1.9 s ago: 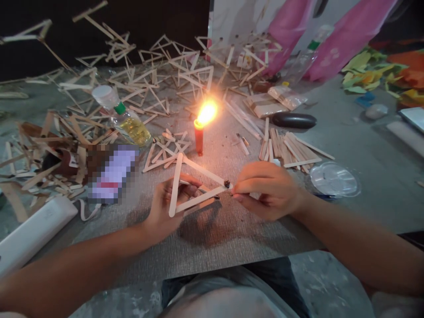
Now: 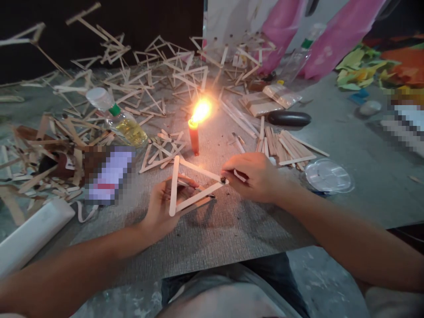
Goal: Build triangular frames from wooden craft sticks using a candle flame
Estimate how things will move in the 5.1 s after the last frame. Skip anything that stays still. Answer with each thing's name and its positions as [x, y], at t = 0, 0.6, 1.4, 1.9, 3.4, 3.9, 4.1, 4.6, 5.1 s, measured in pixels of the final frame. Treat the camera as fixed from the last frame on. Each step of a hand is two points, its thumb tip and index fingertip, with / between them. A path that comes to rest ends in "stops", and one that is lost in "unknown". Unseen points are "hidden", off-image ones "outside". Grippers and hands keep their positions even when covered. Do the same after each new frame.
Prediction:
right hand: [225, 174]/[226, 177] [223, 182]/[223, 187] [229, 189]/[228, 190] [225, 167]/[224, 171] [226, 199]/[228, 200] [221, 190]/[223, 188] [235, 183]/[226, 182] [245, 156]/[239, 156] [218, 198]/[221, 196]

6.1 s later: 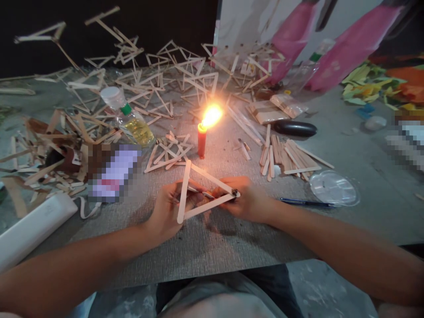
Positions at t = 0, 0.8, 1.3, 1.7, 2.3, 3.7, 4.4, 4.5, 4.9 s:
triangular wooden craft-stick frame: [201, 193] [196, 186] [186, 195] [186, 192] [190, 193] [190, 191] [189, 188] stops
left hand: [210, 199]/[204, 195] [206, 192]/[199, 190] [195, 191]/[195, 189] [201, 193]/[196, 190] [201, 193]/[198, 191] [205, 193]/[199, 193] [199, 191]/[195, 188] [199, 190]/[195, 188] [198, 191]/[192, 188]
right hand: [213, 201]/[215, 204] [231, 205]/[236, 193] [257, 208]/[227, 187] [243, 184]/[240, 185] [234, 183]/[236, 187] [248, 196]/[250, 167] [259, 174]/[257, 157] [263, 174]/[253, 164] [241, 179]/[227, 179]

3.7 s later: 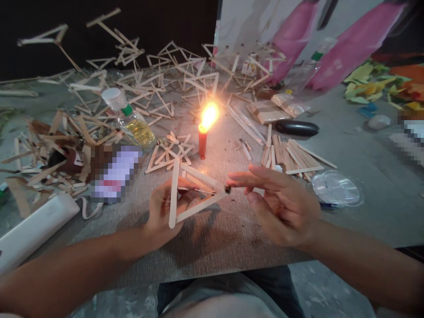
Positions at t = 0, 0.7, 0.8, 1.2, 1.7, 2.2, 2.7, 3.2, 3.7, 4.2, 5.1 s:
triangular wooden craft-stick frame: [191, 192] [190, 188] [190, 188] [190, 187] [186, 182] [186, 182] [187, 183] stops
left hand: [206, 194]/[201, 194] [200, 192]/[196, 189] [200, 190]/[196, 189] [199, 191]/[193, 188] [203, 192]/[194, 186] [199, 184]/[194, 186] [202, 188]/[192, 187] [203, 187]/[194, 189] [202, 188]/[195, 190] [200, 190]/[194, 191] [205, 192]/[195, 191]
right hand: [250, 197]/[252, 167] [260, 174]/[259, 157] [265, 175]/[254, 164] [242, 179]/[228, 180] [255, 168]/[251, 176] [241, 172]/[233, 172] [244, 174]/[220, 176] [248, 175]/[226, 179] [248, 185]/[224, 177] [252, 193]/[252, 173] [245, 181]/[248, 185]

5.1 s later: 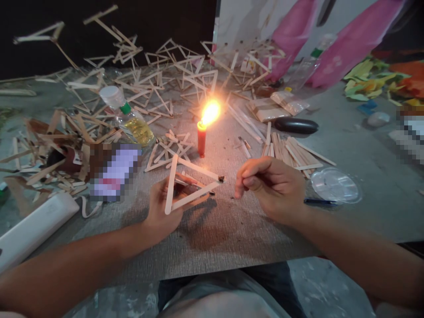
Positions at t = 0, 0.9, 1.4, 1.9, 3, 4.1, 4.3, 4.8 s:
right hand: [244, 178]/[247, 182] [234, 177]/[240, 163] [233, 183]/[235, 167] [249, 164]/[253, 160] [272, 174]/[268, 187] [277, 171]/[271, 167] [268, 170]/[268, 165] [265, 168]/[263, 161]

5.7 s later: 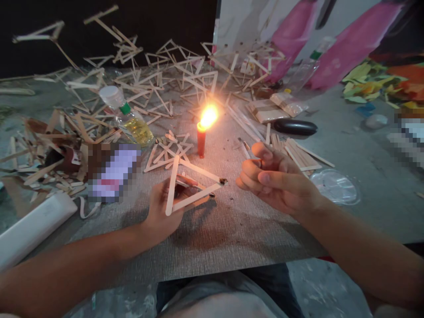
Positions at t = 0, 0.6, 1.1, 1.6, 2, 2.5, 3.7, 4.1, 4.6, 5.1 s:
left hand: [199, 188]/[193, 189] [199, 187]/[193, 189] [200, 187]/[194, 188] [200, 188]/[195, 189] [204, 190]/[194, 190] [205, 194]/[192, 190] [203, 191]/[196, 189] stops
right hand: [256, 177]/[269, 166] [256, 171]/[263, 169] [245, 167]/[249, 159] [232, 178]/[246, 172] [245, 181]/[231, 182] [243, 186]/[226, 183] [236, 195]/[224, 184] [236, 197]/[224, 185] [237, 202]/[228, 186] [237, 192]/[226, 182]

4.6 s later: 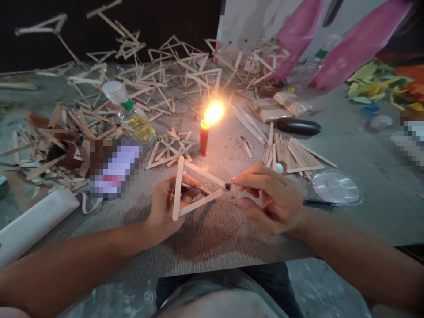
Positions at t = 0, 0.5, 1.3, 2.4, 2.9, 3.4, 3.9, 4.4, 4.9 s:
right hand: [240, 200]/[232, 184] [240, 190]/[230, 180] [235, 200]/[228, 193] [243, 180]/[245, 186] [238, 183]/[246, 176] [236, 185]/[232, 177] [243, 188]/[231, 188] [243, 192]/[232, 191] [235, 192]/[226, 191]

